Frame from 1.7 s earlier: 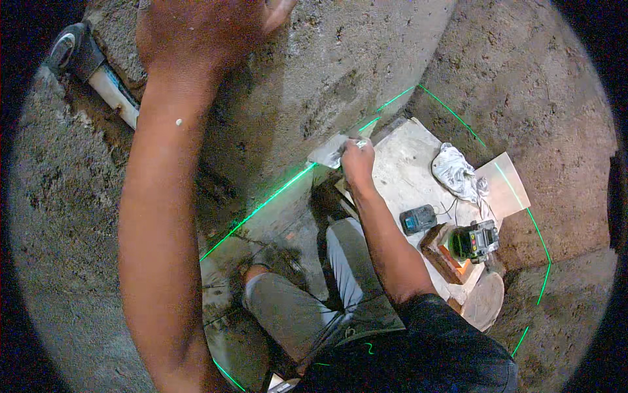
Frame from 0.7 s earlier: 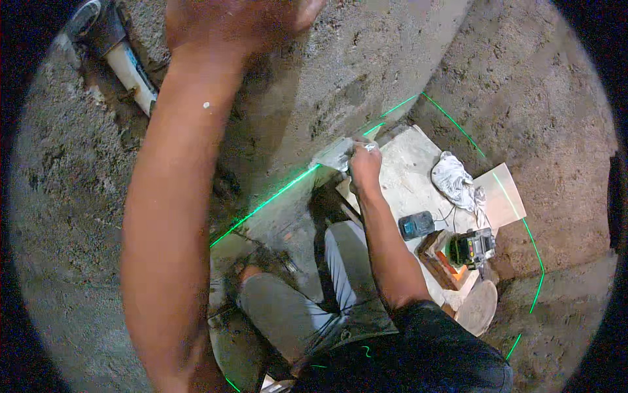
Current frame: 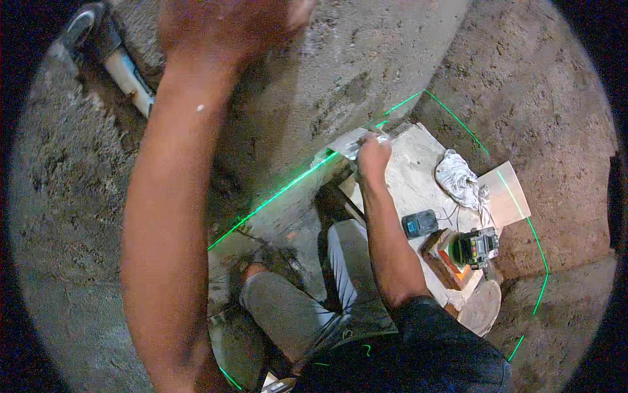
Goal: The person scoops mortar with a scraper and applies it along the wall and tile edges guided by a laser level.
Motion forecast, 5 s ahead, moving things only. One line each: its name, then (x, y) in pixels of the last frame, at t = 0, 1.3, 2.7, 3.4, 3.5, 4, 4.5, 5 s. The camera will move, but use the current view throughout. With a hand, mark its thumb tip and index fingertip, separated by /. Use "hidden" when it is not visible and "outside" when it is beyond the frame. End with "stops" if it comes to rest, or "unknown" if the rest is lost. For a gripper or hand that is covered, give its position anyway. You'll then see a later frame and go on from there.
flat mortar scraper with white grip: (354, 143) (341, 144) (359, 146) (347, 155) (338, 166) (364, 155) (333, 174) (404, 129)
right hand: (369, 133)/(369, 131) (356, 136)/(357, 131) (357, 157)/(362, 147) (343, 170)/(351, 158) (336, 176)/(345, 164) (361, 164)/(359, 162) (349, 201)/(341, 173) (404, 135)/(404, 134)

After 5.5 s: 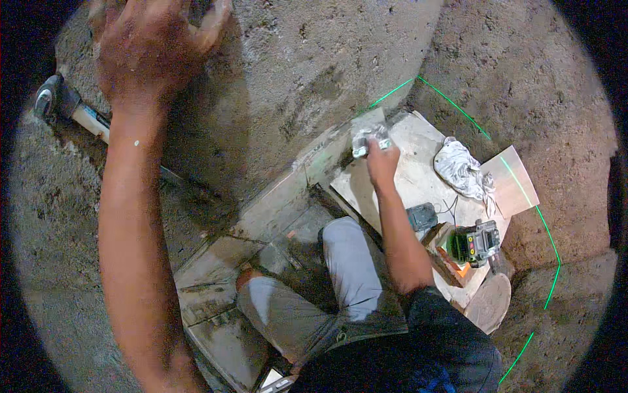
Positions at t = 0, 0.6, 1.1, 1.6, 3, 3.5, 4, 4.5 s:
flat mortar scraper with white grip: (370, 134) (340, 162) (321, 168) (372, 184) (308, 179) (323, 180) (317, 181) (311, 178)
right hand: (370, 139)/(369, 137) (340, 170)/(339, 165) (337, 193)/(326, 166) (376, 182)/(376, 183) (317, 173)/(317, 183) (334, 180)/(331, 182) (330, 180)/(330, 187) (318, 175)/(317, 182)

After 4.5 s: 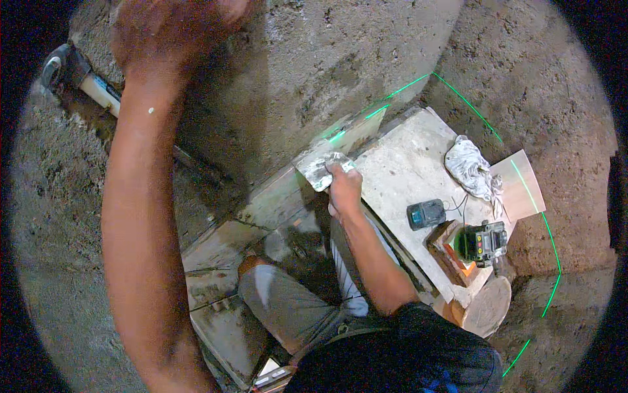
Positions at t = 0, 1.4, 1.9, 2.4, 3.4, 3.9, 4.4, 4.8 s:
flat mortar scraper with white grip: (323, 166) (337, 168) (338, 150) (302, 121) (314, 111) (253, 210) (336, 134) (348, 102)
right hand: (329, 164)/(328, 170) (350, 187)/(348, 165) (344, 156)/(341, 152) (317, 117)/(328, 105) (292, 113)/(318, 98) (258, 220)/(263, 196) (330, 132)/(333, 132) (338, 101)/(337, 99)

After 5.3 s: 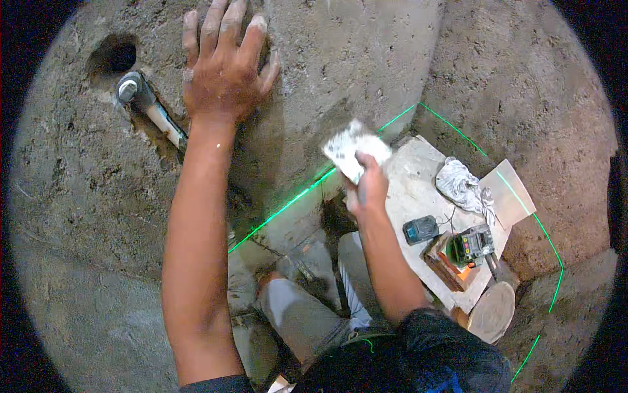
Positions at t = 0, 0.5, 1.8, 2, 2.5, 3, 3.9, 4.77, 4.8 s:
flat mortar scraper with white grip: (354, 149) (323, 169) (352, 167) (338, 172) (340, 180) (353, 169) (391, 147) (336, 184) (348, 182)
left hand: (275, 49)/(264, 16) (270, 52)/(258, 18) (264, 54)/(256, 20) (264, 49)/(256, 17) (263, 52)/(254, 19) (262, 52)/(254, 17) (269, 45)/(263, 11) stops
right hand: (357, 152)/(355, 146) (323, 171)/(322, 170) (347, 173)/(351, 164) (338, 179)/(342, 158) (348, 192)/(342, 175) (356, 180)/(355, 162) (389, 159)/(388, 148) (339, 191)/(336, 180) (346, 188)/(345, 178)

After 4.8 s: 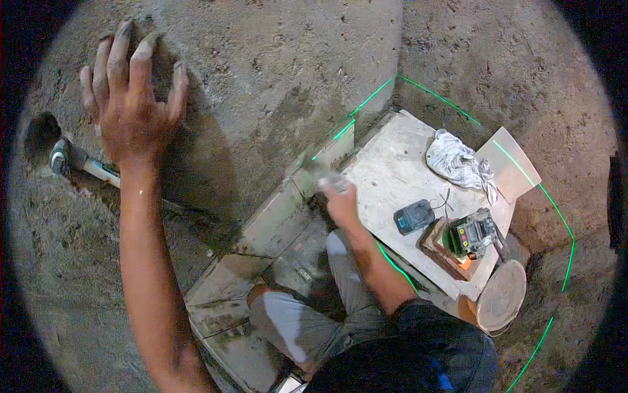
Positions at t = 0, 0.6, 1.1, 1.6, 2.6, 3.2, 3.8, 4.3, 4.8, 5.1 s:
flat mortar scraper with white grip: (325, 176) (364, 133) (342, 157) (314, 174) (306, 184) (300, 191) (291, 202) (346, 145) (320, 206) (304, 218)
left hand: (176, 62)/(153, 34) (174, 64)/(151, 36) (178, 62)/(153, 33) (181, 58)/(156, 28) (167, 69)/(145, 43) stops
right hand: (323, 183)/(321, 173) (361, 141)/(365, 142) (340, 167)/(343, 156) (326, 185)/(321, 167) (320, 191)/(311, 171) (320, 195)/(302, 178) (304, 207)/(296, 189) (345, 159)/(351, 156) (318, 216)/(320, 215) (301, 224)/(308, 222)

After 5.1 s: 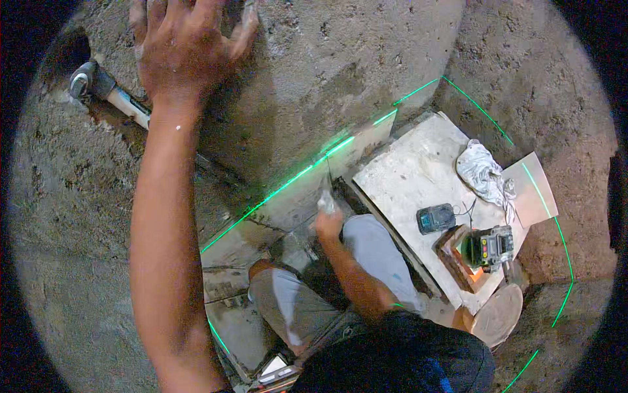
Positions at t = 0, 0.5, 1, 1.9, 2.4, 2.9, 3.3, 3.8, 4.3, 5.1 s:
flat mortar scraper with white grip: (326, 197) (325, 164) (344, 172) (328, 170) (375, 136) (321, 173) (411, 112) (353, 145) (336, 168) (285, 202)
left hand: (233, 5)/outside (241, 4)/outside (244, 5)/outside (239, 12)/outside (235, 11)/outside (248, 4)/outside (246, 6)/outside (247, 7)/outside (246, 10)/outside (220, 61)/outside
right hand: (321, 203)/(328, 202) (332, 173)/(330, 154) (345, 178)/(344, 162) (340, 179)/(329, 163) (380, 145)/(377, 130) (327, 179)/(328, 163) (407, 117)/(411, 118) (347, 149)/(353, 143) (327, 176)/(330, 177) (275, 215)/(281, 201)

